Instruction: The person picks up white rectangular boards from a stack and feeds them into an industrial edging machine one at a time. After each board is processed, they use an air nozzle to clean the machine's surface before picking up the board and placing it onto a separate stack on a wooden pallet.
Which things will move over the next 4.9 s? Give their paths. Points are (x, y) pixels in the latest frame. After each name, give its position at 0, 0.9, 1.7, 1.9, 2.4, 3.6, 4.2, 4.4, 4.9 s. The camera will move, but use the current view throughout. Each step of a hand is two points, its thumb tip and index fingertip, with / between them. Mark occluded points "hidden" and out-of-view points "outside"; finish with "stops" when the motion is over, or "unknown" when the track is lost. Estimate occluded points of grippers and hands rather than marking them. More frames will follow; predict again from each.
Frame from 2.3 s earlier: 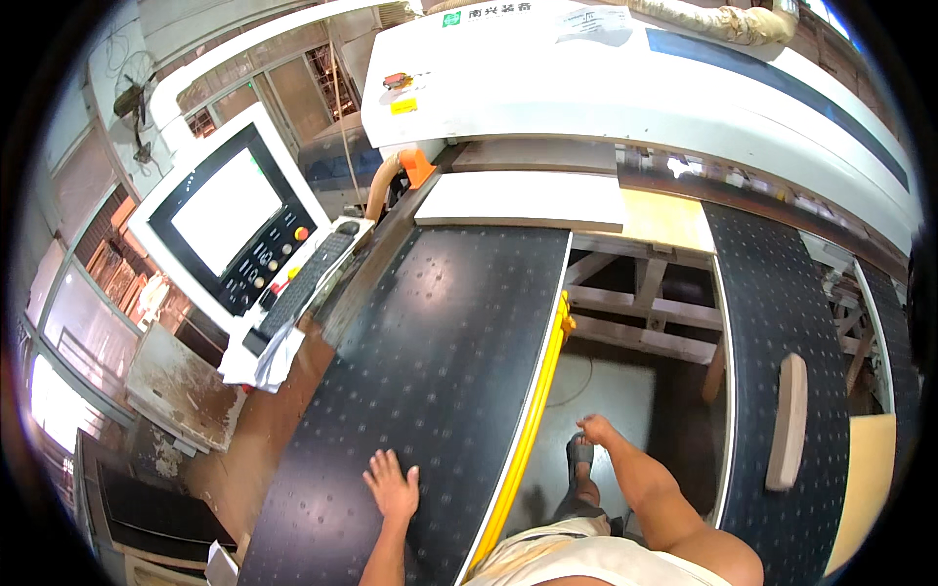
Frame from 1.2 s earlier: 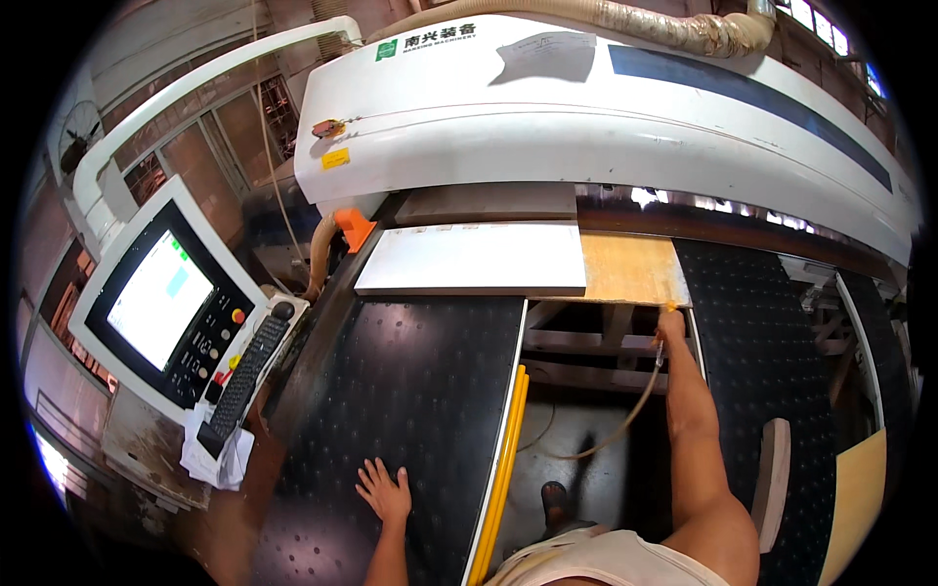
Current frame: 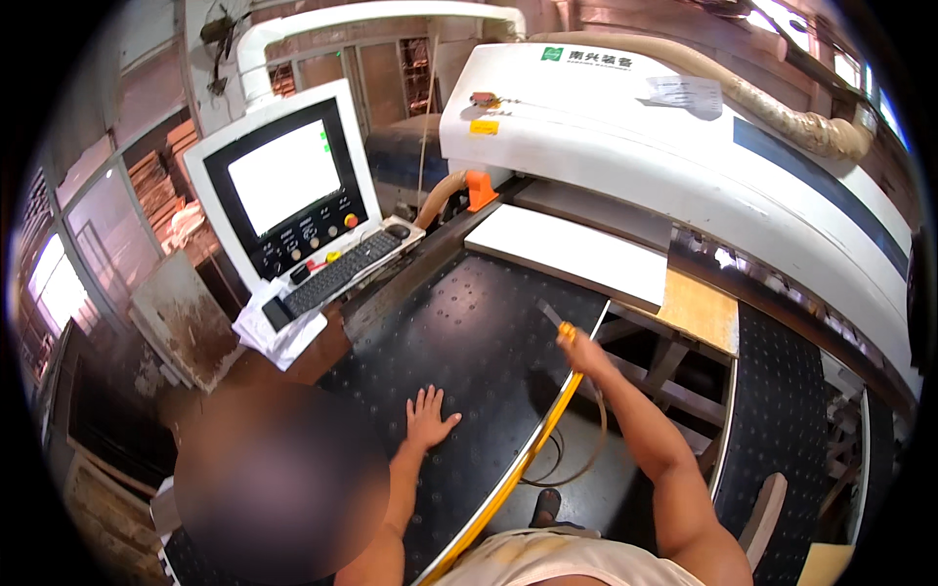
yellow air nozzle with hose: (566, 333) (667, 427) (621, 388) (552, 431) stops
white rectangular boards: (569, 253) (569, 253) (569, 253) (569, 253) (598, 255) (585, 274) (560, 340) (537, 365) (412, 473)
left hand: (453, 414)/(433, 389) (448, 420)/(426, 403) (428, 426)/(409, 406) (433, 432)/(416, 412) (433, 425)/(409, 413) (606, 324)/(614, 334) (560, 434)/(566, 440) (523, 481)/(537, 473) outside/(394, 582)
right hand: (560, 338)/(568, 342) (670, 450)/(692, 428) (613, 388)/(614, 396) (548, 429)/(544, 430) (665, 313)/(678, 309) (661, 292)/(661, 292) (634, 376)/(636, 384) (614, 406)/(616, 411) (493, 479)/(499, 451)

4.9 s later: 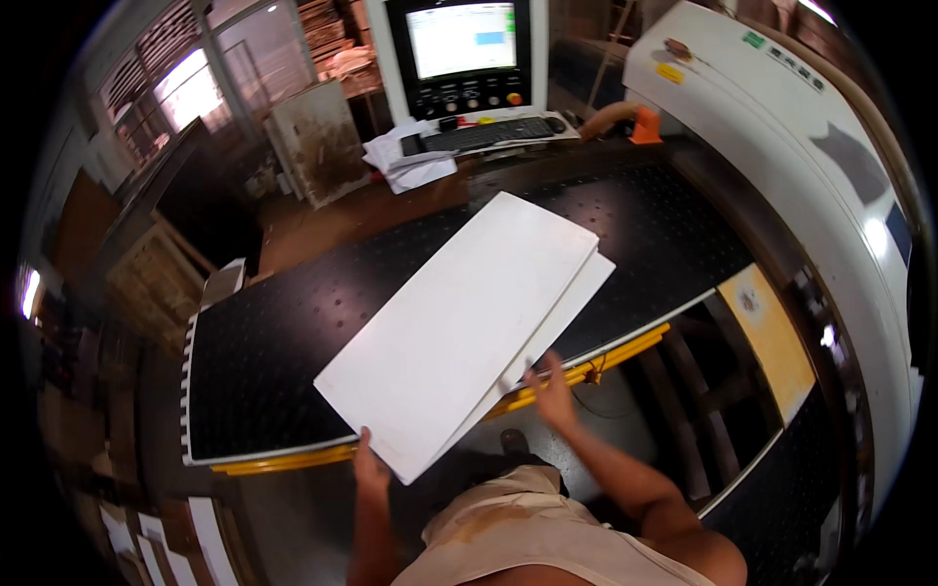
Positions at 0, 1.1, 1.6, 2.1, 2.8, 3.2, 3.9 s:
white rectangular boards: (462, 330) (277, 455) (240, 472) (190, 525) (187, 554) (209, 553) (219, 551)
left hand: (368, 427)/(381, 420) (224, 520)/(240, 524) (207, 527)/(224, 535) outside outside outside outside
right hand: (526, 375)/(546, 355) (378, 334)/(393, 336) (275, 347)/(302, 349) (160, 408)/(176, 403) (172, 481)/(183, 479) (195, 493)/(204, 489) (208, 496)/(219, 501)

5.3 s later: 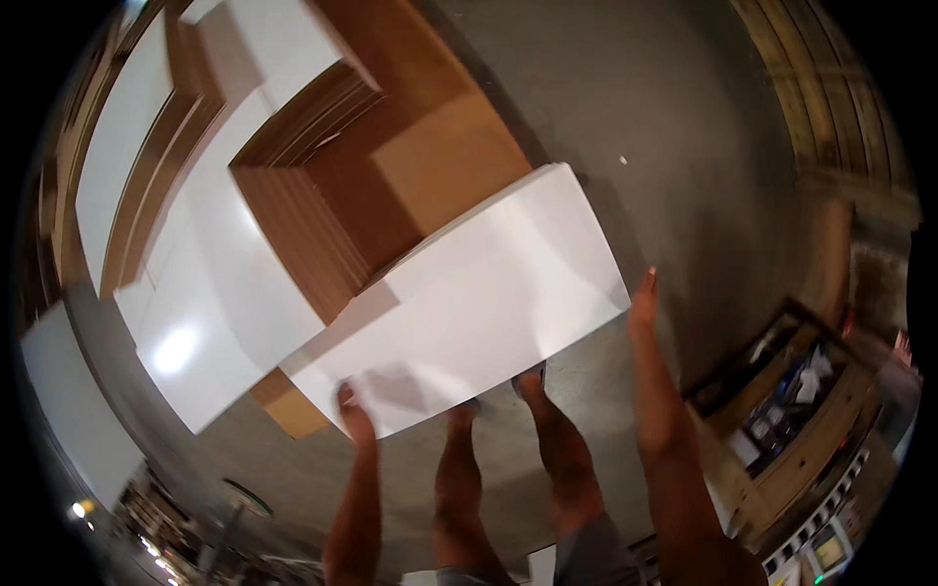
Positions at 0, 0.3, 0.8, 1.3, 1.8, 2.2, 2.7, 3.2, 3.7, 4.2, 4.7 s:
white rectangular boards: (469, 300) (523, 293) (580, 342) (624, 578) stops
left hand: (346, 388)/(346, 381) (510, 182)/(483, 165) (491, 167)/(469, 178) (387, 473)/(351, 434) (573, 510)/(559, 488) (676, 534)/(672, 522) outside/(699, 578) outside/(703, 581) (700, 578)/(708, 574) (701, 580)/(709, 576) unknown
right hand: (656, 269)/(655, 267) (573, 326)/(545, 309) (553, 321)/(542, 314) (501, 567)/(492, 562) (495, 553)/(487, 550) outside outside outside outside outside outside

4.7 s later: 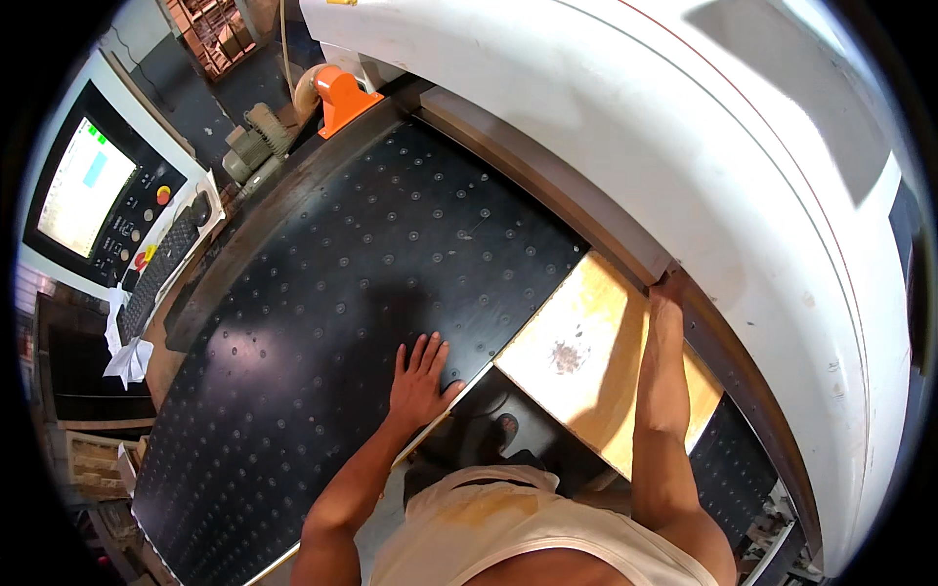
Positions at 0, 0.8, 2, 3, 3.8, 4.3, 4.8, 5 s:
white rectangular boards: (554, 182) (556, 263) (307, 511) outside outside outside outside outside
right hand: (681, 254)/(669, 248) (588, 366)/(558, 350) (428, 519)/(438, 505) outside (175, 545)/(186, 539) (164, 568)/(168, 558) outside outside

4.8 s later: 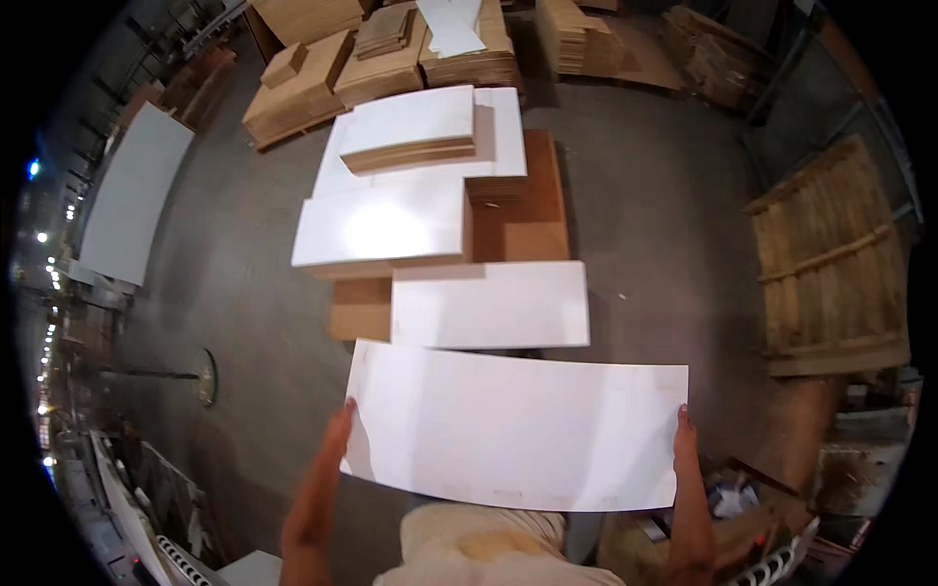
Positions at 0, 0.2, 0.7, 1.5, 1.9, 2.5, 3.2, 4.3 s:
white rectangular boards: (516, 432) (491, 377) (495, 317) (500, 324) (499, 321) (497, 302) (504, 296) (504, 296)
left hand: (356, 400)/(368, 411) (349, 373)/(345, 387) (384, 312)/(380, 328) (380, 345)/(394, 344) (384, 312)/(386, 322) (366, 306)/(356, 316) (507, 346)/(493, 328) outside
right hand: (686, 408)/(684, 410) (636, 344)/(630, 351) (608, 292)/(606, 300) (595, 344)/(584, 354) (602, 317)/(602, 328) (595, 320)/(600, 332) (523, 533)/(502, 521) outside

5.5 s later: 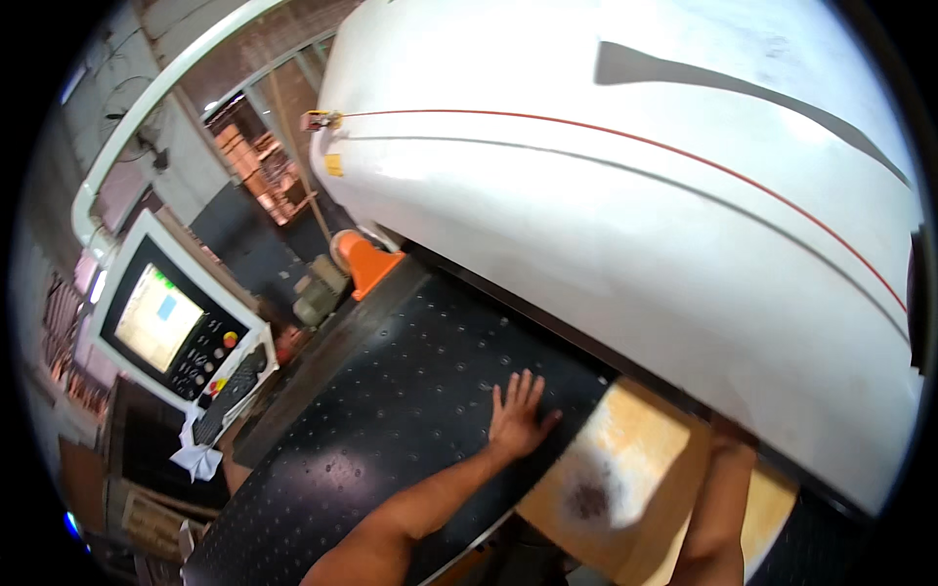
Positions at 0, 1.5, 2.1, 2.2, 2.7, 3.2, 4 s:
narrow white offcut strips: hidden (514, 386) outside outside (195, 571) hidden hidden
left hand: (556, 413)/(537, 378) (504, 383)/(495, 364) outside outside (192, 581)/(193, 571) outside outside
right hand: (705, 369)/(716, 363) (546, 479)/(549, 485) outside outside outside unknown

